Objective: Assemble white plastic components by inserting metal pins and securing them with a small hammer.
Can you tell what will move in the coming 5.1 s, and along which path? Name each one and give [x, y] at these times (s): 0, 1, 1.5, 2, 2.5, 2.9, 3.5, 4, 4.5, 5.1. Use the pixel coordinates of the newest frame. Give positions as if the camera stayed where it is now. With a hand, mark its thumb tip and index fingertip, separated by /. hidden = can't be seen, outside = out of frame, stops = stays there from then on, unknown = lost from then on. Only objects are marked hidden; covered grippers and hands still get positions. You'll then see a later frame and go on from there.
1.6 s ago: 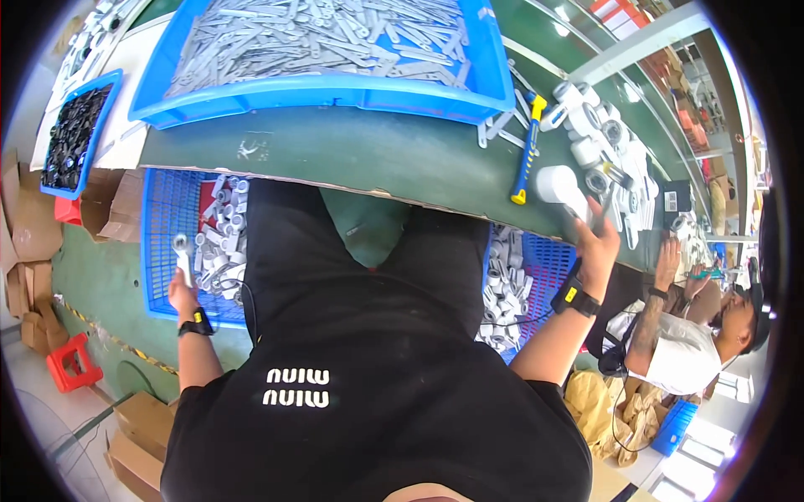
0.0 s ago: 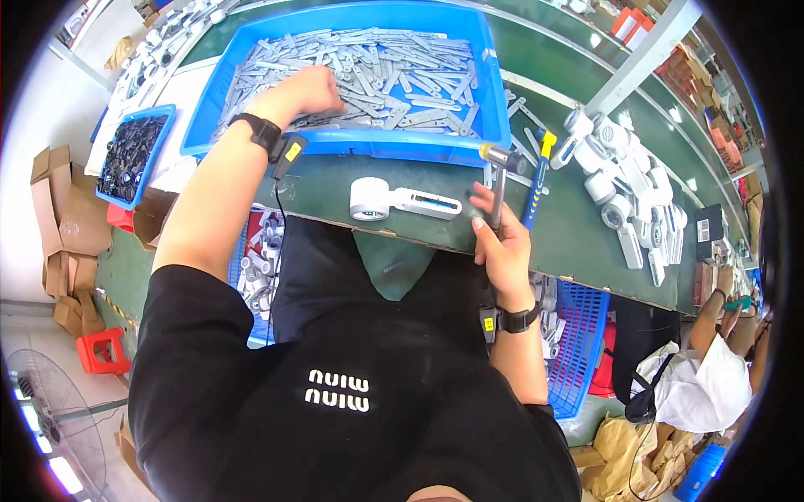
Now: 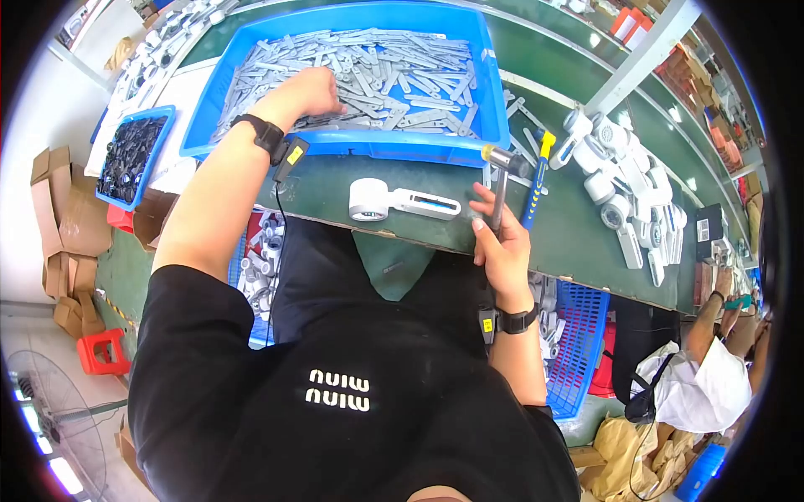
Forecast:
small mallet with yellow and black tips: [501, 188] [512, 182] [495, 167] [480, 169] [465, 174] [463, 166] [478, 180] [509, 221] [488, 224] [492, 236]
white handheld fan body: [402, 201] [417, 204] [418, 204] [421, 202] [418, 201] [433, 194] [435, 196] [438, 203] [433, 206] [448, 195]
flat gray cover strip: hidden [426, 199] [428, 199] [432, 199] [429, 199] [439, 196] [442, 199] [444, 202] [440, 203] [421, 202]
left hand: [337, 105]/[330, 95] [396, 194]/[407, 184] [415, 206]/[412, 162] [418, 207]/[403, 197] [414, 207]/[404, 194] [424, 207]/[419, 193] [425, 206]/[415, 201] [426, 210]/[418, 205] [424, 215]/[417, 205] [398, 236]/[413, 222]
right hand: [475, 222]/[471, 205] [464, 205]/[460, 195] [461, 198]/[460, 200] [458, 202]/[460, 193] [453, 201]/[450, 197] [452, 196]/[449, 194] [478, 224]/[484, 188] [497, 265]/[502, 228] [490, 264]/[499, 226] [486, 270]/[495, 233]

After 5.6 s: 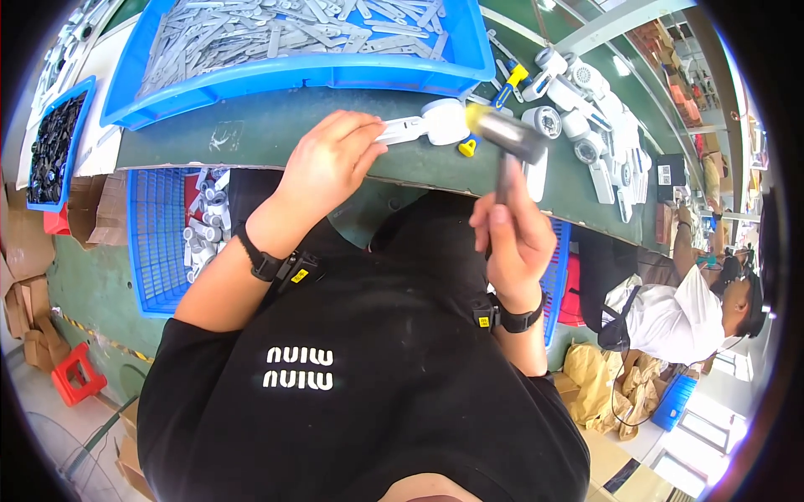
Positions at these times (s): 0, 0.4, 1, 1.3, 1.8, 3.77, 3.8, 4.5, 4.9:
small mallet with yellow and black tips: [506, 161] [509, 153] [508, 137] [477, 128] [474, 154] [483, 132] [499, 133] [490, 127] [505, 113]
white handheld fan body: [420, 125] [422, 126] [423, 125] [423, 126] [418, 127] [418, 125] [418, 124] [387, 106] [422, 137]
left hand: [379, 148]/[381, 131] [381, 146]/[384, 130] [380, 145]/[383, 129] [381, 145]/[383, 130] [383, 146]/[371, 131] [384, 145]/[377, 129] [384, 145]/[378, 128] [383, 124]/[393, 81] [412, 143]/[426, 119]
right hand: [491, 204]/[502, 157] [485, 194]/[502, 150] [471, 181]/[477, 141] [466, 180]/[472, 141] [466, 197]/[467, 156] [474, 185]/[477, 147] [482, 183]/[488, 144] [479, 166]/[480, 129] [481, 149]/[481, 118]

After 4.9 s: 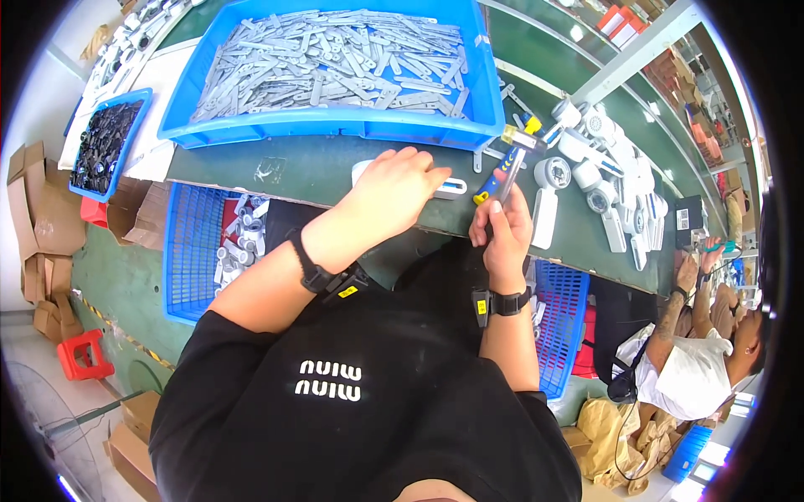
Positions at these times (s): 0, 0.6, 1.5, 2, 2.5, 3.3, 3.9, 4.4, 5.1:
small mallet with yellow and black tips: [515, 166] [484, 186] [519, 155] [500, 149] [474, 146] [461, 155] [473, 158] [510, 196] [512, 194]
white handheld fan body: [440, 187] [402, 182] [402, 182] [420, 182] [423, 186] [428, 185] [438, 189] stops
flat gray cover strip: hidden hidden [451, 195] [438, 181] [435, 184] [438, 183] [449, 188] stops
left hand: [431, 192]/[443, 171] [390, 61]/[373, 53] [437, 206]/[438, 191] [423, 188]/[421, 152] [421, 196]/[412, 180] [422, 192]/[421, 178] [428, 194]/[427, 186] stops
right hand: [492, 200]/[494, 170] [464, 229]/[467, 204] [482, 186]/[473, 172] [470, 180]/[470, 184] [457, 179]/[461, 187] [452, 182]/[456, 185] [471, 192]/[476, 176] [510, 245]/[517, 210] [489, 240]/[493, 204]

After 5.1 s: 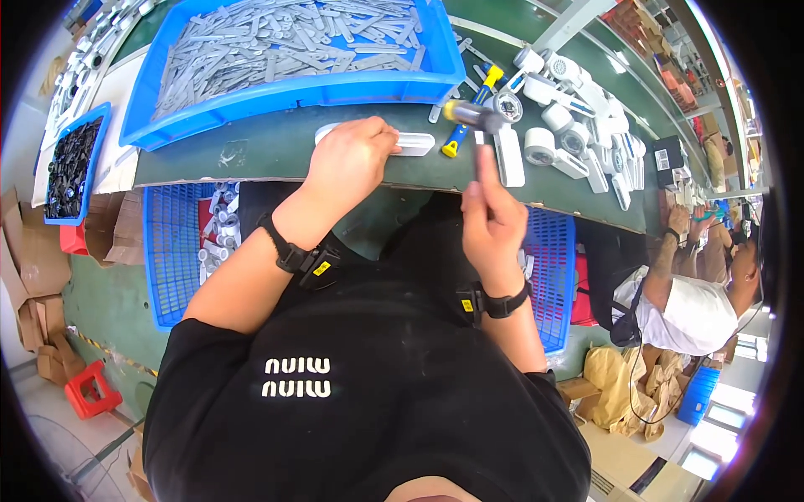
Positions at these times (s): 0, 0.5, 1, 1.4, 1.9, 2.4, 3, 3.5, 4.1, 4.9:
small mallet with yellow and black tips: [480, 138] [436, 148] [456, 158] [438, 145] [425, 127] [405, 128] [382, 137] [425, 126] [379, 134] [375, 154]
white handheld fan body: [401, 143] [399, 143] [371, 144] [375, 131] [382, 123] [380, 126] [378, 127] [377, 128] [382, 127] [385, 128]
flat gray cover strip: [415, 142] [409, 142] [373, 172] [360, 140] [368, 130] [368, 131] [347, 139] [357, 136] [351, 141] [349, 144]
left hand: [392, 147]/[390, 143] [390, 147]/[389, 139] [354, 171]/[381, 163] [353, 157]/[348, 140] [355, 148]/[355, 135] [357, 147]/[356, 137] [360, 145]/[343, 128] [364, 146]/[339, 123] stops
right hand: [463, 188]/[462, 150] [454, 196]/[449, 160] [461, 206]/[463, 165] [444, 189]/[447, 149] [439, 175]/[442, 136] [429, 167]/[429, 127] [415, 178]/[405, 136] [415, 172]/[405, 132] [403, 171]/[394, 132] [401, 190]/[388, 157]

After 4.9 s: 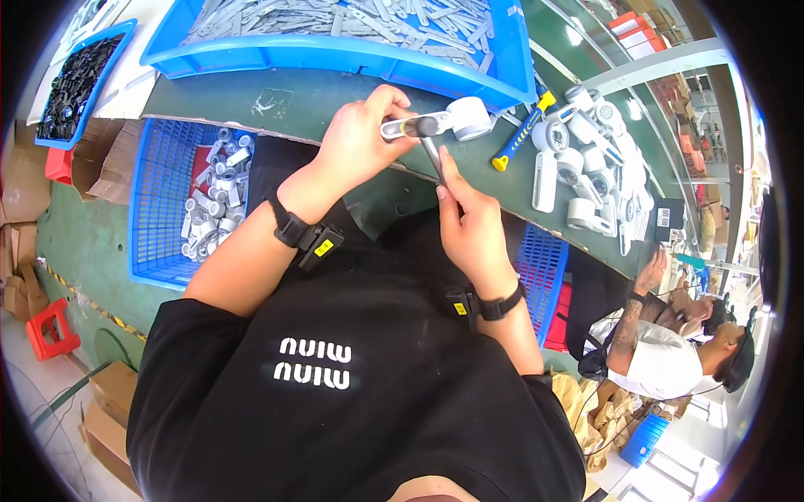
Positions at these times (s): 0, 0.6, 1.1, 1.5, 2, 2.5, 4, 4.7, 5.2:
small mallet with yellow and black tips: [428, 146] [560, 165] [598, 201] [494, 135] [509, 141] [541, 145] [505, 109] [476, 116] [462, 114]
white handheld fan body: [443, 122] [372, 143] [194, 206] hidden hidden hidden hidden hidden hidden
white handheld fan body: [546, 163] [544, 161] [546, 150] [403, 165] [439, 146] [397, 135] [420, 140] [430, 143] [399, 131]
flat gray cover strip: [400, 127] [334, 141] hidden hidden hidden hidden hidden hidden hidden
left hand: [417, 138]/[400, 105] [327, 150]/[333, 130] [177, 210]/[178, 214] [257, 191]/[259, 181] [424, 154]/[440, 131] [447, 33]/[449, 31] [424, 143]/[433, 108] [425, 150]/[417, 140] [436, 156]/[436, 136]
right hand: [445, 188]/[441, 152] [533, 188]/[562, 172] [547, 194]/[552, 181] [457, 174]/[451, 173] [479, 171]/[476, 159] [511, 172]/[500, 160] [468, 138]/[466, 141] [457, 144]/[457, 133] [454, 143]/[449, 140]

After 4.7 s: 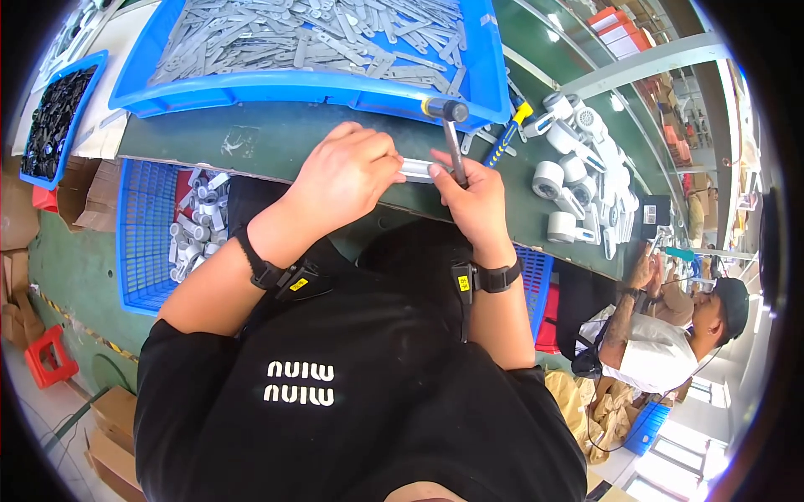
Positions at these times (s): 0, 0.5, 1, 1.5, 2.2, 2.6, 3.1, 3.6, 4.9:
small mallet with yellow and black tips: [451, 138] [436, 137] [514, 203] [482, 189] [509, 194] [448, 188] [439, 166] [485, 180] [419, 171]
white handheld fan body: [404, 169] [373, 159] [382, 163] [382, 160] [390, 160] [410, 154] stops
flat gray cover strip: [416, 168] [421, 168] [431, 170] [429, 168] [405, 214] [390, 162] [390, 156] [388, 155] [365, 156]
left hand: [398, 181]/[390, 171] [410, 185]/[409, 165] [409, 178]/[406, 173] [409, 179]/[404, 173] [391, 206]/[410, 199] [359, 187]/[373, 168] [355, 170]/[368, 157] [363, 169]/[368, 155] [365, 171]/[359, 132]
right hand: [431, 169]/[432, 156] [428, 168]/[424, 164] [486, 233]/[494, 194] [471, 230]/[477, 194] [494, 230]/[500, 197] [453, 229]/[457, 194] [452, 214]/[453, 176] [457, 218]/[462, 177] [437, 214]/[431, 179]

